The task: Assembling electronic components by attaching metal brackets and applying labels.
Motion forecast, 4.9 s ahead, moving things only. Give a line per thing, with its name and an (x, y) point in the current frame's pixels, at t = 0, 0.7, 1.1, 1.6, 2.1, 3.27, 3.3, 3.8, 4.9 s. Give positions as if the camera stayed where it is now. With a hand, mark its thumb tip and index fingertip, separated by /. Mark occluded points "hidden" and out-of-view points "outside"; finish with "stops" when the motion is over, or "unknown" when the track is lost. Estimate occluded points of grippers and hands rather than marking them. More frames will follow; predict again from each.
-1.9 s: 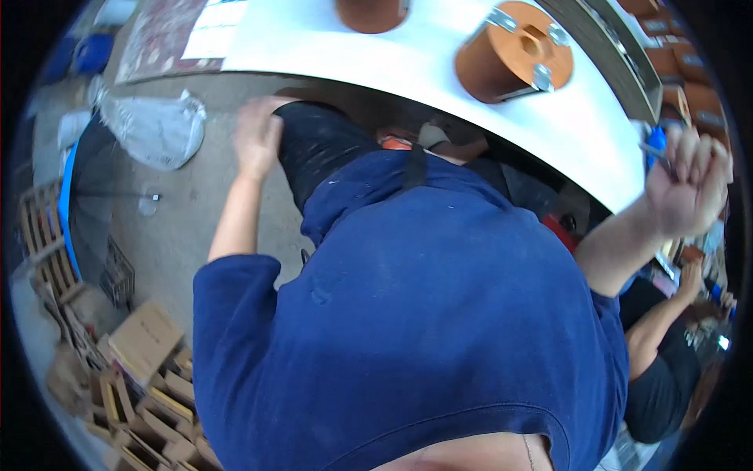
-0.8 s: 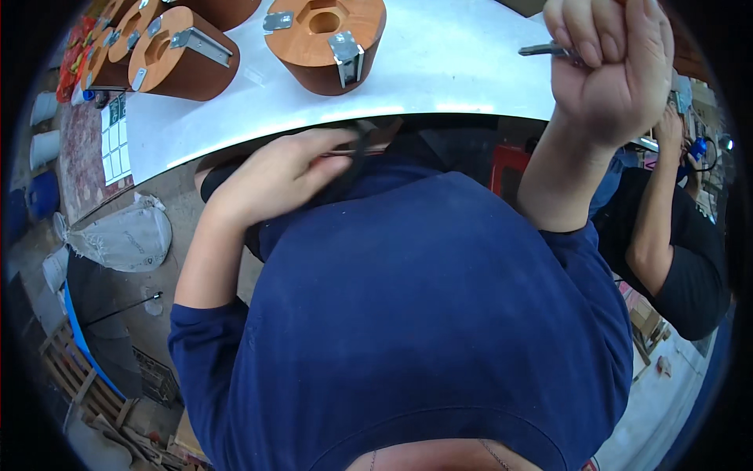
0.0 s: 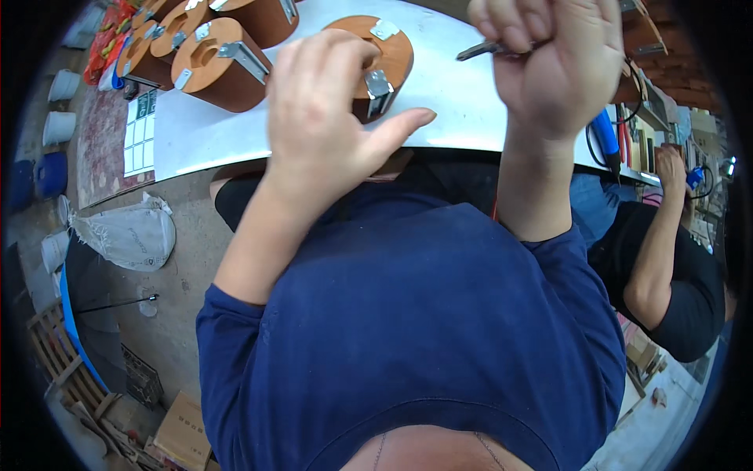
wooden cylinder with metal brackets: (379, 65) (379, 70) (378, 69) (380, 70) (378, 90) (362, 63) (363, 62) (365, 55) (363, 56)
small red-handled screwdriver: (492, 48) (407, 52) (401, 50) (417, 34) hidden (415, 24) (415, 24) (388, 24) (392, 3)
left hand: (398, 102)/(372, 56) (411, 97)/(374, 74) (411, 93)/(377, 72) (411, 98)/(383, 72) (410, 99)/(389, 66) (333, 103)/(340, 63) (343, 104)/(343, 64) (402, 82)/(357, 65) (394, 87)/(357, 66)
right hand: outside outside outside outside outside/(363, 24) outside outside outside outside

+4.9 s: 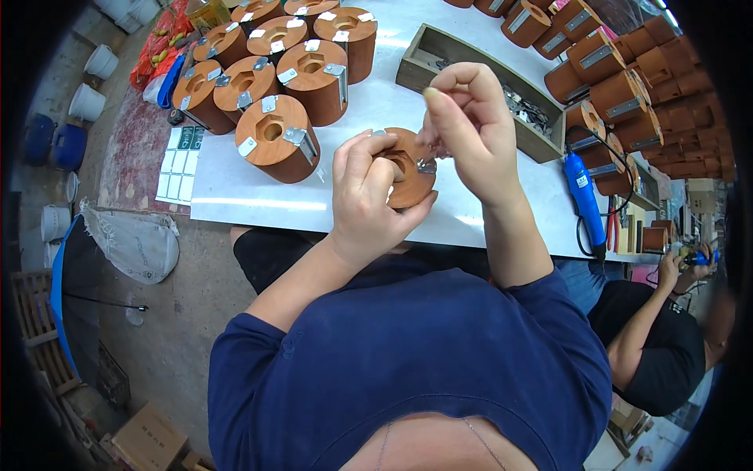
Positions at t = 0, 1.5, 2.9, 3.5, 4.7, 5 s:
wooden cylinder with metal brackets: (404, 167) (173, 195) (205, 145) stops
small red-handled screwdriver: (440, 144) (491, 175) (493, 208) (490, 208) (455, 124) (436, 147)
left hand: (421, 193)/(397, 176) (214, 197)/(169, 203) (229, 36)/(229, 20) unknown
right hand: (431, 97)/(436, 93) (508, 112)/(505, 121) (505, 151)/(504, 160) (499, 152)/(498, 161) (461, 114)/(465, 106) (443, 137)/(446, 131)

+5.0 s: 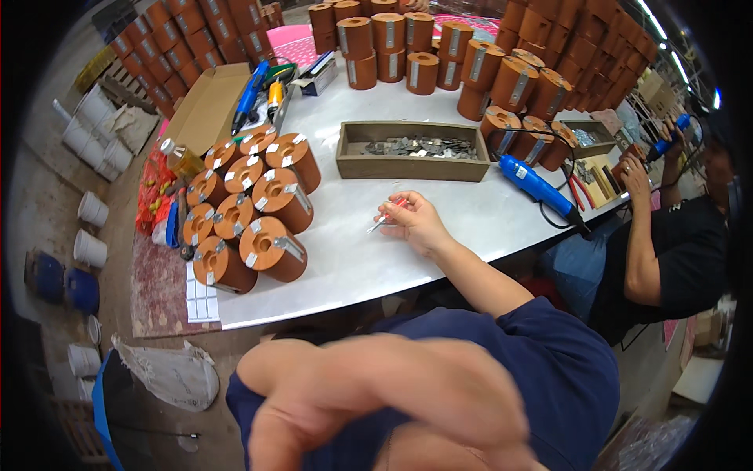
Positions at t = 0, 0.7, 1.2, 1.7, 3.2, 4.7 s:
small red-handled screwdriver: (389, 213) (400, 173) hidden hidden hidden hidden
white label backing sheet: (202, 297) (202, 297) (202, 297) (202, 297) (309, 329) (357, 297)
dark green label: (184, 282) (184, 282) (184, 282) (184, 282) (290, 319) (323, 269)
left hand: outside/(487, 418) outside outside outside (299, 331)/(273, 306) (338, 281)/(340, 277)
right hand: (390, 203)/(392, 197) (399, 165)/(404, 161) (388, 150)/(384, 134) (376, 147)/(374, 137) (331, 304)/(305, 266) (352, 271)/(348, 264)

